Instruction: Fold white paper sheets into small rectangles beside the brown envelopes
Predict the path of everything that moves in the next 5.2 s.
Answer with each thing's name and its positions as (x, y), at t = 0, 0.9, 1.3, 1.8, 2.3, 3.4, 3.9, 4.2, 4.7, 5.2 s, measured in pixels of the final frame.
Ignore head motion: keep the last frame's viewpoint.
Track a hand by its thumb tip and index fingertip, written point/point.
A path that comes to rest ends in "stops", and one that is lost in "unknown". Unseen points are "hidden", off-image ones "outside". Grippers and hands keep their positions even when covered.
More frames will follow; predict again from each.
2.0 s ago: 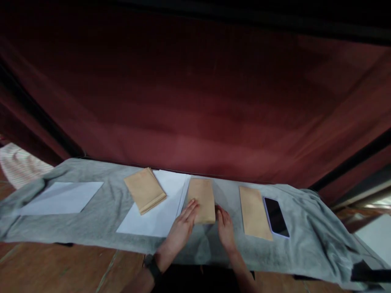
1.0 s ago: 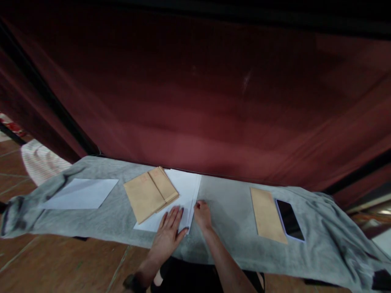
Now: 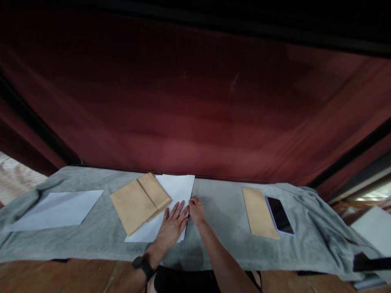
white paper sheet: (173, 202) (220, 209) (222, 211) (220, 219) (222, 216) stops
left hand: (184, 219)/(189, 208) (190, 218)/(191, 211) (199, 215)/(201, 208) (196, 236)/(192, 223) (212, 204)/(213, 195) (210, 202)/(207, 191) (214, 239)/(209, 220) (213, 239)/(210, 220) (210, 238)/(205, 218) (225, 219)/(223, 206)
right hand: (190, 201)/(186, 203) (241, 212)/(239, 216) unknown

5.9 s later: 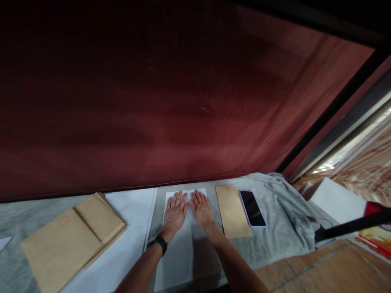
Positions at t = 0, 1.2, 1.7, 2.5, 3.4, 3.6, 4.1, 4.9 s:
left hand: (186, 206)/(186, 195) (178, 265)/(173, 240) (173, 279)/(170, 252) (181, 279)/(184, 254) (189, 217)/(192, 206) (183, 211)/(182, 200) (184, 248)/(186, 229) (169, 282)/(177, 257)
right hand: (192, 202)/(193, 194) (199, 247)/(205, 227) (212, 267)/(217, 245) (205, 269)/(200, 251) (195, 222)/(195, 211) (199, 212)/(201, 201) (201, 210)/(205, 198) (210, 265)/(212, 243)

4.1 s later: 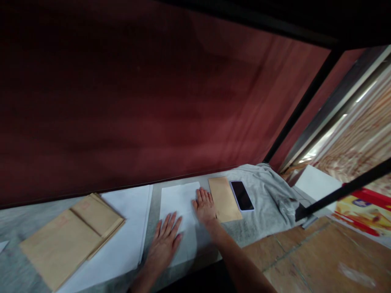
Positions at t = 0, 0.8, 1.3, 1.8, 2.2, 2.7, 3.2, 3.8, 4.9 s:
white paper sheet: (183, 220) (183, 220) (184, 224) (187, 232) (187, 220) (186, 221) (187, 220) (188, 218) (186, 221)
left hand: (180, 235)/(182, 219) (168, 265)/(175, 244) (165, 254)/(171, 250) (165, 263)/(170, 255) (167, 239)/(167, 226) (165, 236)/(163, 218) (183, 230)/(184, 216) (181, 225)/(183, 212) (187, 230)/(187, 215)
right hand: (195, 200)/(199, 190) (205, 246)/(205, 227) (223, 248)/(211, 232) (213, 237)/(207, 232) (211, 224)/(209, 216) (211, 225)/(208, 211) (186, 226)/(186, 215) (185, 217)/(187, 205) (202, 236)/(205, 220)

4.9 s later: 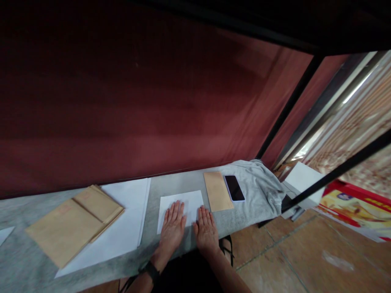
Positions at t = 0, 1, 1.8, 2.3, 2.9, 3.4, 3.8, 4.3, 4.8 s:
left hand: (182, 219)/(182, 205) (176, 225)/(172, 212) (172, 225)/(165, 213) (187, 225)/(184, 210) (175, 201)/(179, 194) (164, 207)/(164, 210) unknown
right hand: (196, 224)/(199, 209) (189, 207)/(192, 195) (190, 218)/(195, 203) (193, 227)/(199, 211) (194, 226)/(199, 210) (198, 221)/(199, 207) (189, 230)/(186, 215) (189, 232)/(187, 218) (191, 218)/(189, 206)

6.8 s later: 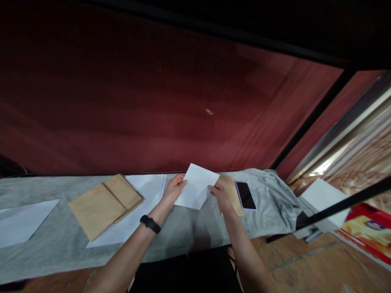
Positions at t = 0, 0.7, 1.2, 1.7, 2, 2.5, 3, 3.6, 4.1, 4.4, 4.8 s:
white paper sheet: (196, 186) (193, 213) (190, 210) (191, 213) (193, 209) stops
left hand: (188, 182)/(188, 183) (175, 216)/(185, 213) (175, 221)/(168, 212) unknown
right hand: (209, 187)/(208, 187) (206, 236)/(196, 223) (188, 237)/(184, 224) (204, 215)/(200, 207) (195, 211)/(194, 201) (194, 210)/(194, 198) (202, 204)/(207, 195) (196, 222)/(197, 210) (205, 226)/(209, 212) stops

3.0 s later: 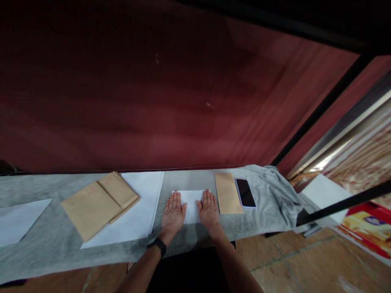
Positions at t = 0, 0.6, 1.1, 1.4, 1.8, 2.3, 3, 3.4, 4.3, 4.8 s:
left hand: (184, 205)/(178, 195) (192, 216)/(190, 202) (182, 214)/(176, 202) (204, 216)/(204, 202) (192, 204)/(189, 193) (187, 204)/(186, 193) (185, 199)/(184, 190) (182, 198)/(182, 196) (181, 220)/(179, 219) (175, 230)/(183, 218)
right hand: (200, 202)/(206, 192) (194, 220)/(195, 208) (203, 224)/(208, 210) (205, 225)/(207, 211) (205, 223)/(207, 210) (195, 202)/(198, 192) (197, 226)/(200, 212) (202, 227)/(202, 212) (210, 233)/(199, 218) (208, 229)/(200, 219)

